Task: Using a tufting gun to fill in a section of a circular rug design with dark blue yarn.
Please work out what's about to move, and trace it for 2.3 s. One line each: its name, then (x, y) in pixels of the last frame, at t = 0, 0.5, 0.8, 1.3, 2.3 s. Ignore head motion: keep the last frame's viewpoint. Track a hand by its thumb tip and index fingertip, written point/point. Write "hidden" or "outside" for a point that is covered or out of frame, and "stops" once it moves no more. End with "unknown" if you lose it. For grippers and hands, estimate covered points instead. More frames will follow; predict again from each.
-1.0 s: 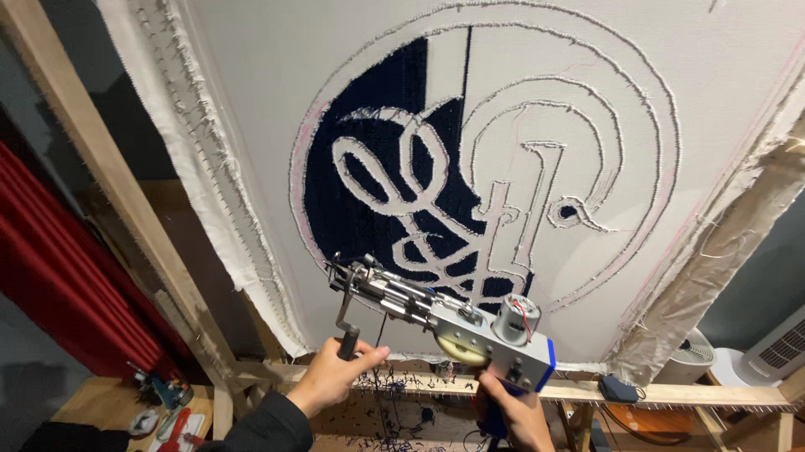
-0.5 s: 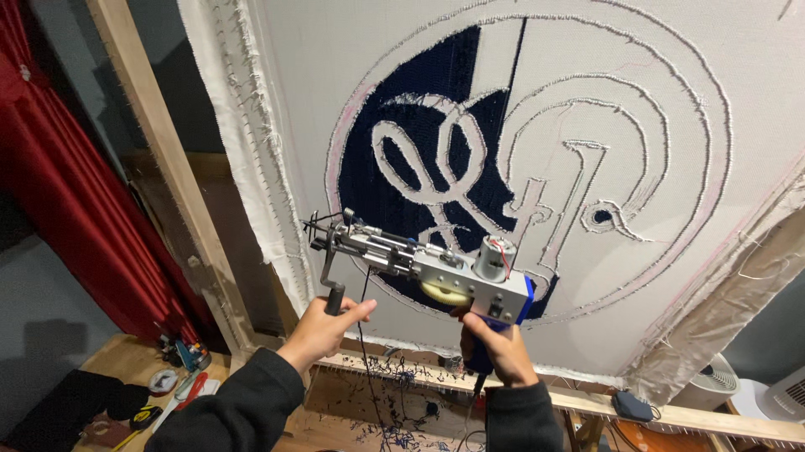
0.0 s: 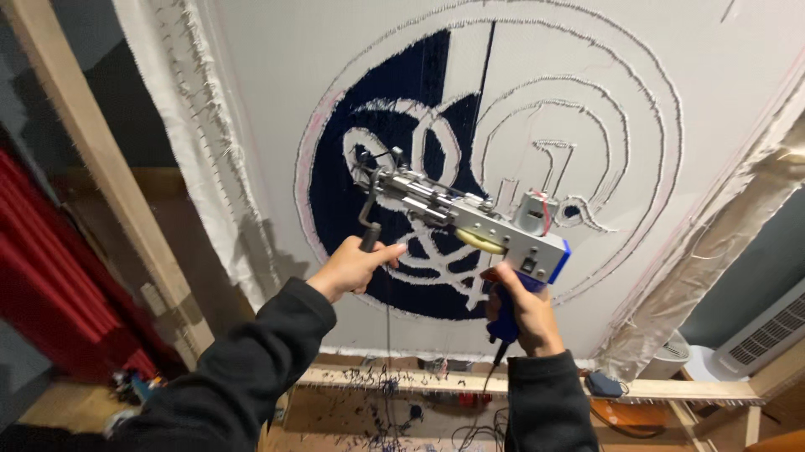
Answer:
silver and blue tufting gun: (478, 229) (540, 177) (544, 168) (543, 157) (538, 148)
left hand: (399, 250)/(391, 268) (448, 189)/(435, 212) (455, 179)/(442, 203) (459, 172)/(448, 191) (459, 169)/(452, 187)
right hand: (496, 260)/(490, 282) (539, 228)/(528, 228) (542, 218)/(533, 218) (532, 205)/(527, 206) (527, 194)/(523, 199)

